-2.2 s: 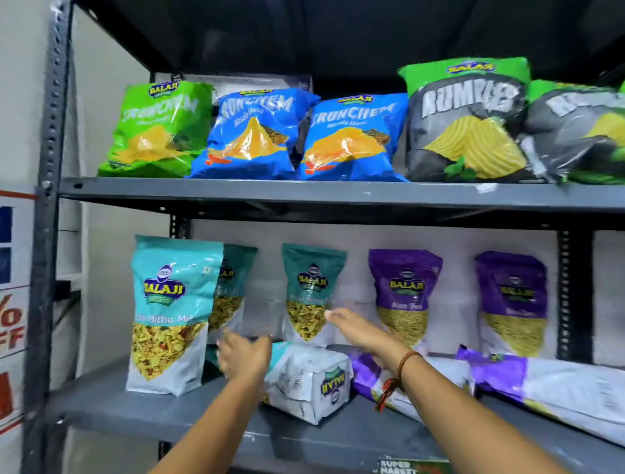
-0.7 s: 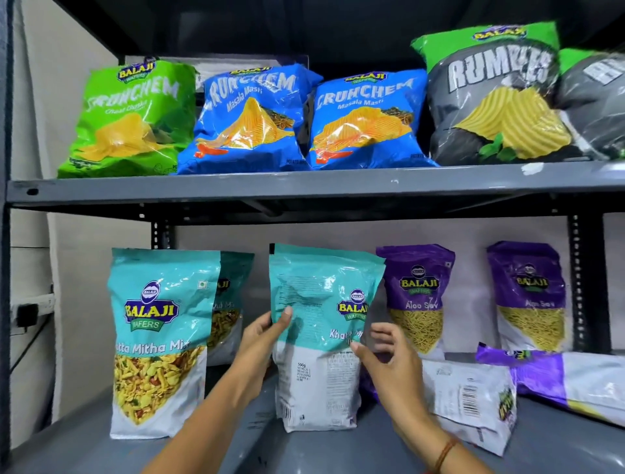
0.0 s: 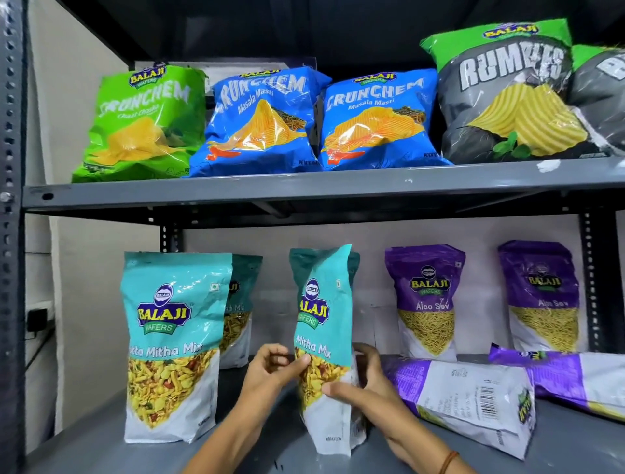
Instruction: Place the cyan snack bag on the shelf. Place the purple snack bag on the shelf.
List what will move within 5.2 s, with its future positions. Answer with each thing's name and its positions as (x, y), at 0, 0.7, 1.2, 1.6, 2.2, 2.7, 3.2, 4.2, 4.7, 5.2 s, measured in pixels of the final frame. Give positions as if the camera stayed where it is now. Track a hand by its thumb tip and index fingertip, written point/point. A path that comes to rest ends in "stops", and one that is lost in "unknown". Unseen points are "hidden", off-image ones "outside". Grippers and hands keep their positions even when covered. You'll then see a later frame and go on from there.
cyan Balaji snack bag: (327, 350) (322, 340) (311, 338) stops
purple Aloo Sev bag: (461, 401) (461, 401) (461, 401) (459, 395) (477, 334) (462, 339) (468, 352) (458, 334) stops
purple Aloo Sev bag: (566, 379) (566, 379) (566, 379) (566, 379) (566, 379) (566, 379) (566, 379) (566, 379) (566, 379) outside
left hand: (309, 365)/(295, 359) (324, 397)/(312, 362) (456, 377)/(399, 356) (470, 407)/(472, 396) (437, 359)/(449, 344) (418, 351)/(443, 359) (453, 355)/(456, 374) (592, 356)/(514, 314) outside outside/(621, 369)
right hand: (321, 394)/(342, 347) (340, 395)/(345, 361) (443, 320)/(439, 313) (465, 370)/(468, 386) (495, 363)/(501, 339) (485, 412)/(507, 381) (472, 400)/(481, 373) (551, 349)/(540, 316) outside outside

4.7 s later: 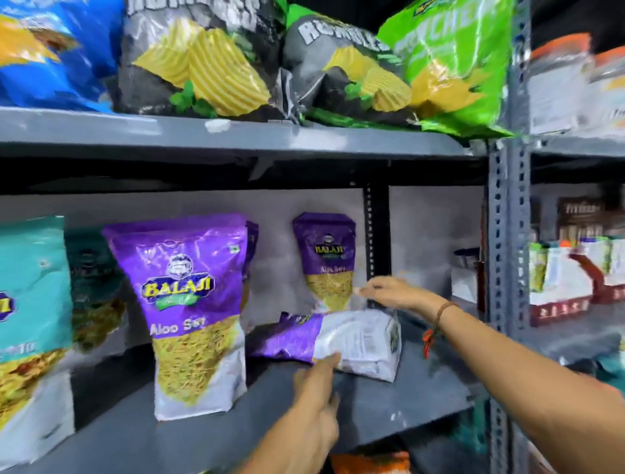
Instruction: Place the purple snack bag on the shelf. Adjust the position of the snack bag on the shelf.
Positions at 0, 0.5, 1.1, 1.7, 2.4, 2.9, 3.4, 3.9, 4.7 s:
purple Aloo Sev bag: (332, 342) (346, 318) (357, 286) (368, 292) (351, 289) (349, 290) (359, 292) stops
left hand: (344, 357)/(332, 359) (346, 350)/(343, 323) (328, 329)/(342, 304) (341, 311)/(356, 323) (356, 336)/(334, 316) (373, 345)/(344, 326) (393, 346)/(344, 325) (199, 344)/(103, 318) (188, 397)/(166, 355)
right hand: (354, 291)/(366, 302) (359, 301)/(358, 316) (373, 319)/(382, 304) (361, 336)/(373, 303) (380, 330)/(377, 322) (377, 349)/(366, 321) (387, 350)/(383, 308) (235, 371)/(259, 303) (207, 403)/(216, 350)

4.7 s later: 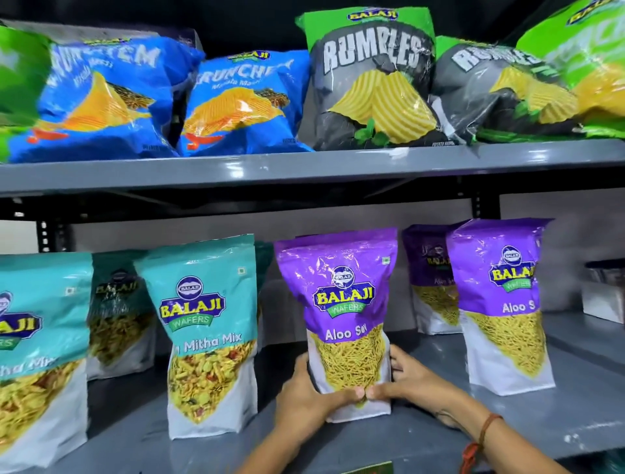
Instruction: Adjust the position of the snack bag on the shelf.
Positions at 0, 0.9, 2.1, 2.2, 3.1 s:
left hand: (365, 393)/(325, 355) (183, 359)/(141, 349) (155, 400)/(133, 352) (101, 370)/(64, 336) outside
right hand: (369, 402)/(363, 354) (206, 395)/(258, 309) (179, 393)/(250, 318) (162, 368)/(226, 304) (24, 457)/(58, 409)

